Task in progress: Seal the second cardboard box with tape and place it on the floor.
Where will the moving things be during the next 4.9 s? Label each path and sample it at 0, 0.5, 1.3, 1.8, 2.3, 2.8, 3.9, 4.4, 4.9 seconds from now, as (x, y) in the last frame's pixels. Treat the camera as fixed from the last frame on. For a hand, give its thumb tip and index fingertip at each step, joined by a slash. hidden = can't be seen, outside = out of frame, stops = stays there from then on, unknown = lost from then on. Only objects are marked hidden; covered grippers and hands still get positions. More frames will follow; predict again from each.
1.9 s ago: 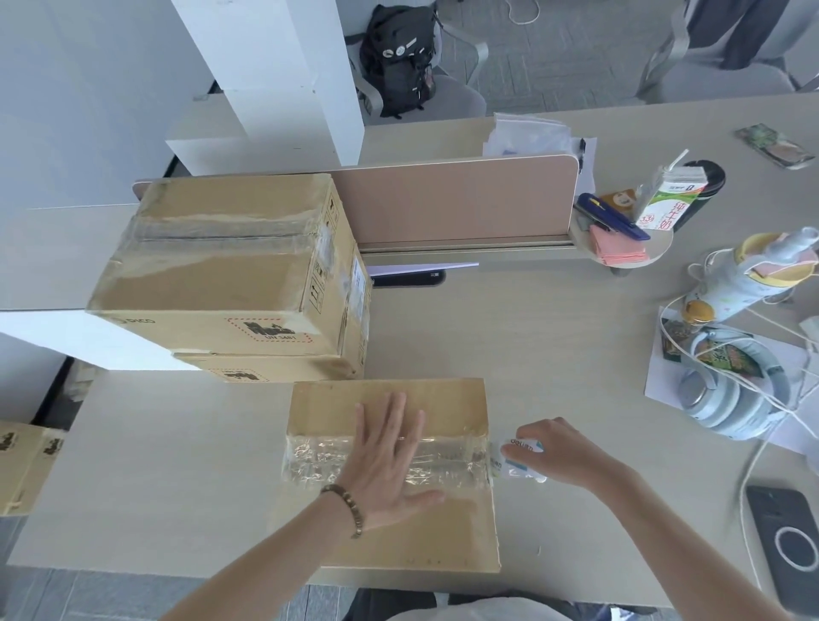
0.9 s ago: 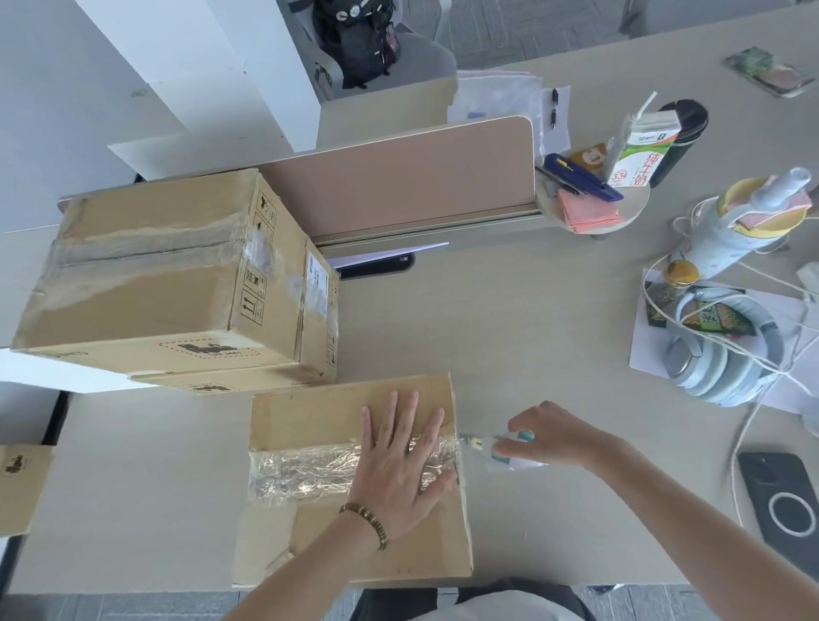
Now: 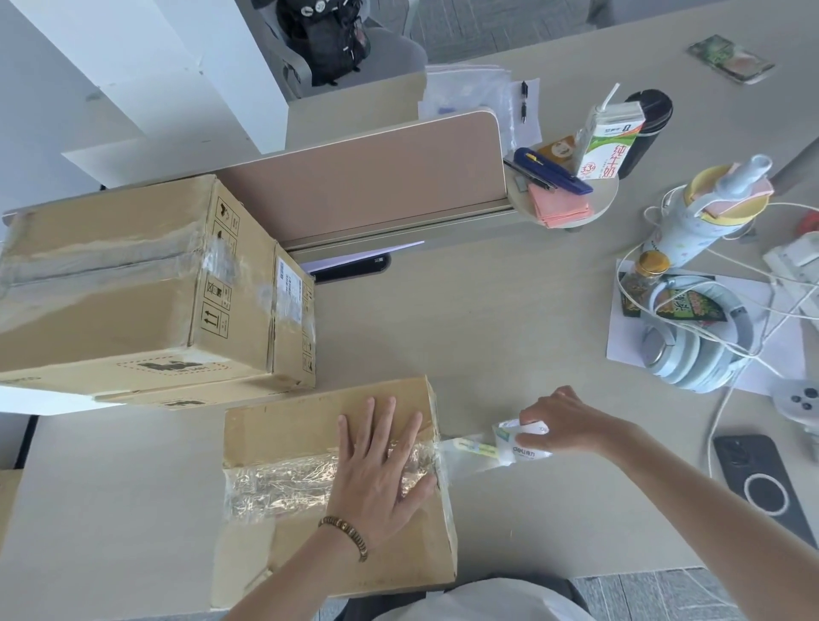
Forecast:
roll of clear packing tape: (522, 440) (530, 437) stops
yellow utility knife: (477, 448) (477, 448) (477, 448) (477, 448) (477, 448) (488, 473) (493, 453) (486, 452) (485, 463)
left hand: (429, 473)/(412, 416) (428, 474)/(413, 418) (509, 404)/(511, 411) (513, 437)/(518, 431) (518, 426)/(520, 422) (512, 424)/(513, 419) (519, 431)/(522, 424) stops
right hand: (518, 434)/(530, 436) (513, 439)/(533, 428) (537, 443)/(537, 419) (548, 455)/(560, 442) (502, 487)/(502, 450) (495, 500)/(502, 481) (509, 466)/(497, 447) (504, 465)/(492, 448) (502, 471)/(493, 465)

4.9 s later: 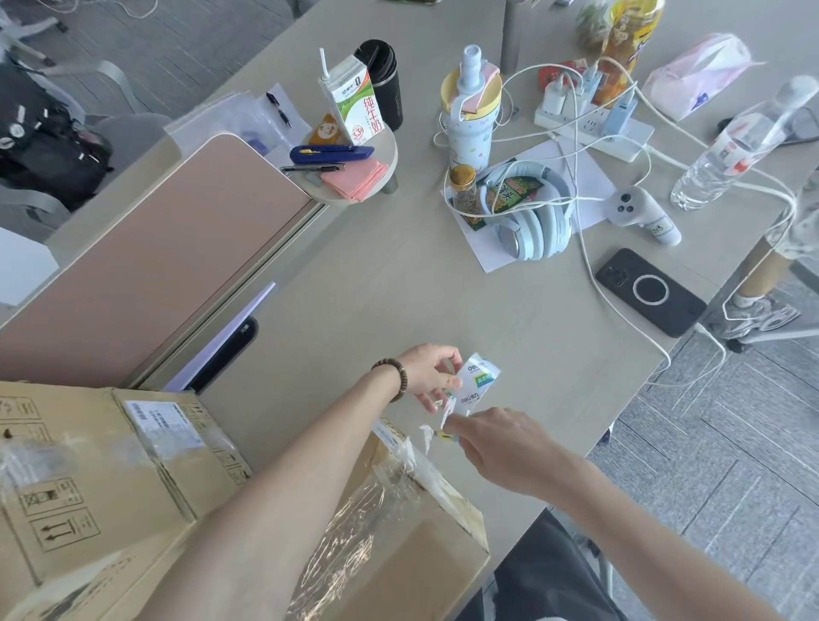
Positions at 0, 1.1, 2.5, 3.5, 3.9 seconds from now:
roll of clear packing tape: (475, 379) (465, 353) (348, 314) (216, 230) (215, 229)
yellow utility knife: (447, 434) (489, 413) stops
left hand: (458, 383)/(455, 376) (446, 363)/(446, 358) (281, 299)/(275, 293) (164, 173)/(151, 174) (169, 187)/(157, 169)
right hand: (463, 430)/(454, 431) (503, 389)/(505, 370) (341, 350)/(360, 312) (214, 244)/(227, 237) (207, 236)/(221, 250)

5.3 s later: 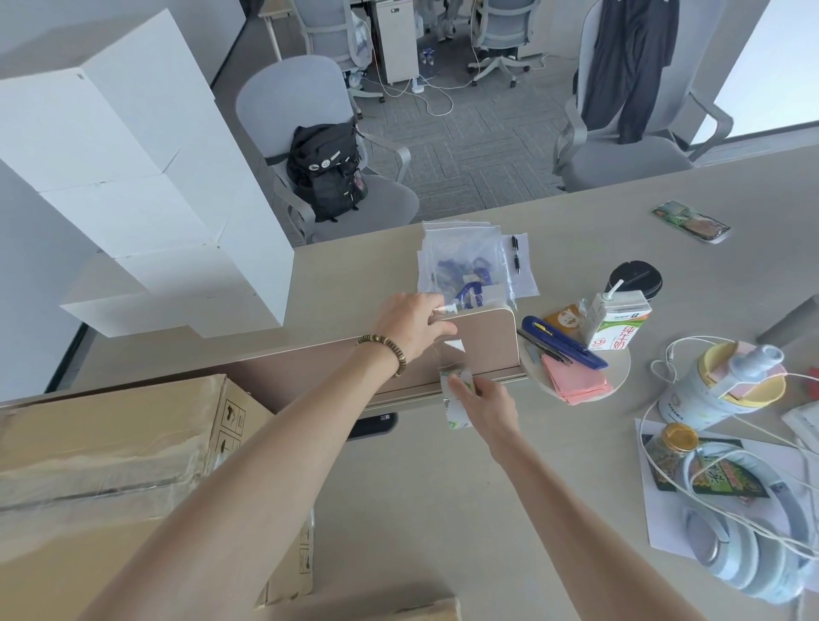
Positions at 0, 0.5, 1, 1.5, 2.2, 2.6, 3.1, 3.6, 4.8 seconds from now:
cardboard box with clear tape and a torn patch: (425, 613) (425, 613) (425, 613) (425, 613) (425, 613) (425, 613) outside outside outside
left hand: (455, 326)/(430, 324) (416, 350)/(405, 314) (375, 598)/(368, 549) outside outside outside outside outside unknown
right hand: (453, 377)/(475, 403) (459, 380)/(474, 370) (464, 568)/(459, 546) outside outside outside outside outside outside

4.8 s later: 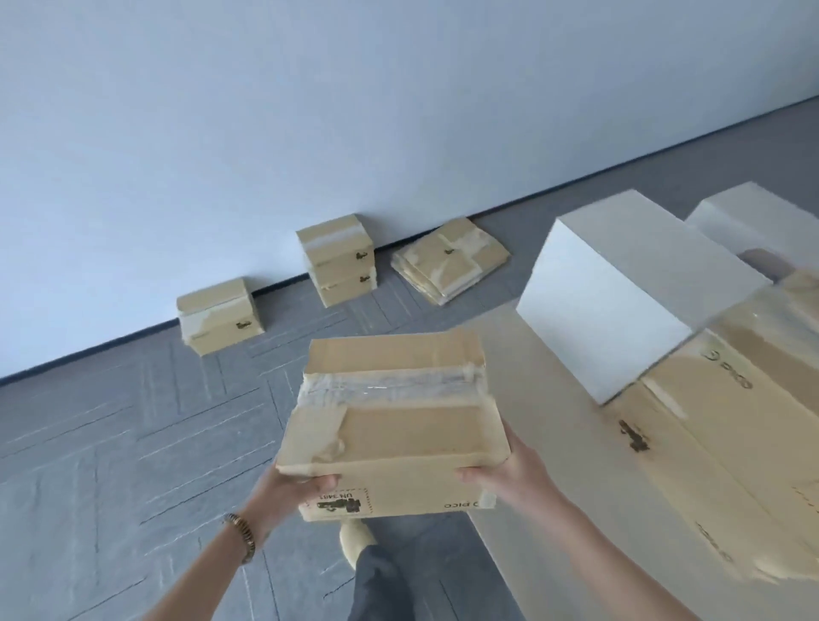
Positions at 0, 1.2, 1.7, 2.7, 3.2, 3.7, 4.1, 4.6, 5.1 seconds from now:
cardboard box with clear tape and a torn patch: (394, 412) (134, 181) (158, 213) (186, 266) (189, 272) (184, 271) (179, 269) (172, 256) (172, 256)
left hand: (340, 490)/(334, 456) (115, 237)/(110, 232) (140, 261)/(137, 256) (179, 306)/(172, 303) (187, 320)/(178, 312) (183, 318)/(180, 315) (180, 319)/(178, 317) (175, 325)/(164, 325) (155, 257)/(156, 260)
right hand: (458, 479)/(471, 414) (181, 203)/(197, 186) (201, 243)/(210, 227) (227, 292)/(236, 276) (232, 300)/(240, 283) (230, 303)/(238, 285) (226, 303)/(235, 288) (223, 294)/(231, 278) (200, 239)/(209, 242)

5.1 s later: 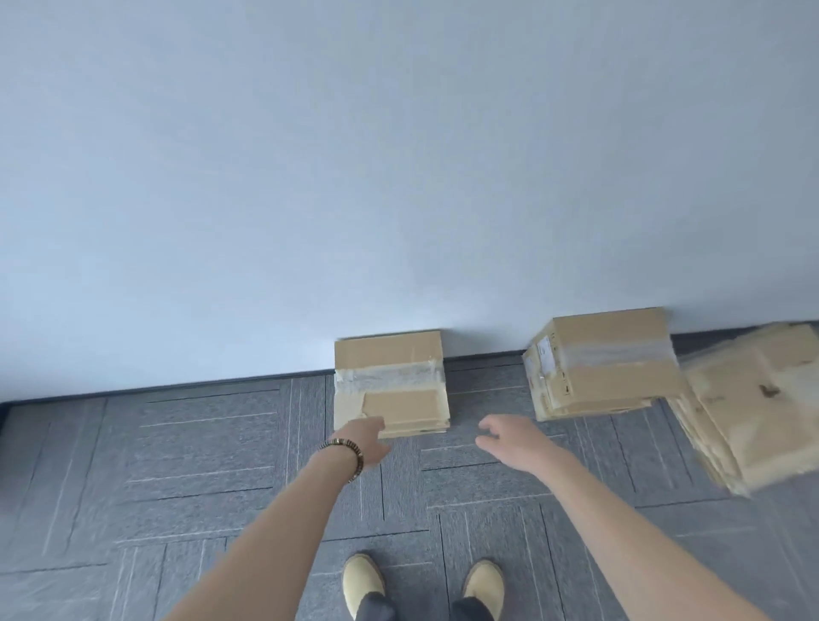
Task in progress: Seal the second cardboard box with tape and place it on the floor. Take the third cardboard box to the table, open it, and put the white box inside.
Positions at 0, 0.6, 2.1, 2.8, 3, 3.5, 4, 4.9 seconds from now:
left hand: (387, 440)/(381, 426) outside unknown
right hand: (480, 436)/(481, 422) outside unknown

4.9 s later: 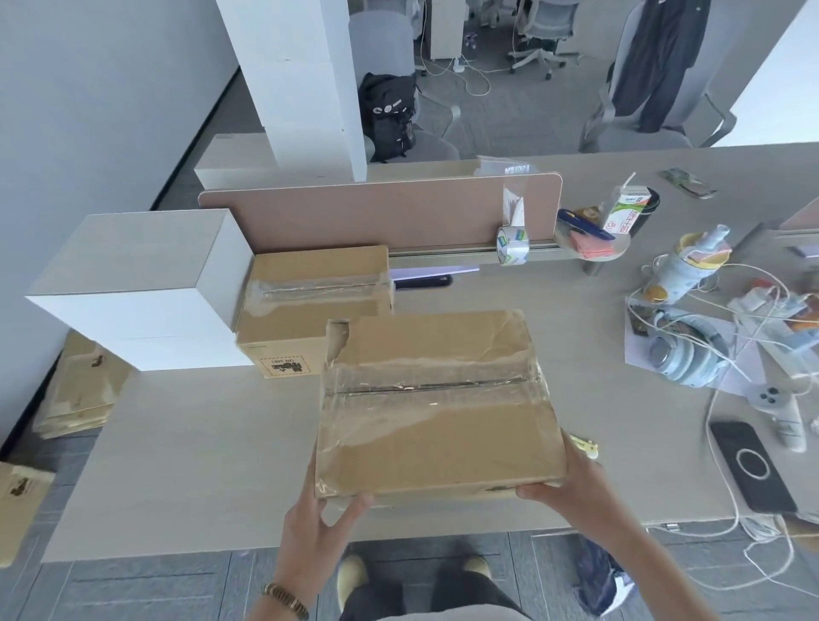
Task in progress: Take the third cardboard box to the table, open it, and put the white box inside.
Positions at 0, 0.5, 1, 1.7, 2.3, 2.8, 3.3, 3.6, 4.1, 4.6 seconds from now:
PICO cardboard box with slit tape: (435, 403) (406, 429) (397, 414) (394, 421) (396, 447) (433, 459) (449, 453) (442, 436) (435, 405) (432, 394)
left hand: (372, 497)/(324, 433) (357, 504)/(312, 463) (352, 484)/(308, 454) (266, 441)/(305, 460) (371, 502)/(330, 433) (402, 530)/(359, 444) (391, 459)/(373, 423) (383, 438)/(364, 395) (382, 354)/(369, 325) (377, 351)/(362, 323)
right hand: (520, 497)/(528, 434) (473, 506)/(493, 433) (460, 485)/(475, 424) (513, 399)/(487, 436) (443, 462)/(462, 415) (484, 487)/(502, 439) (496, 460)/(503, 420) (487, 425)/(503, 402) (473, 354)/(489, 327) (454, 354)/(483, 319)

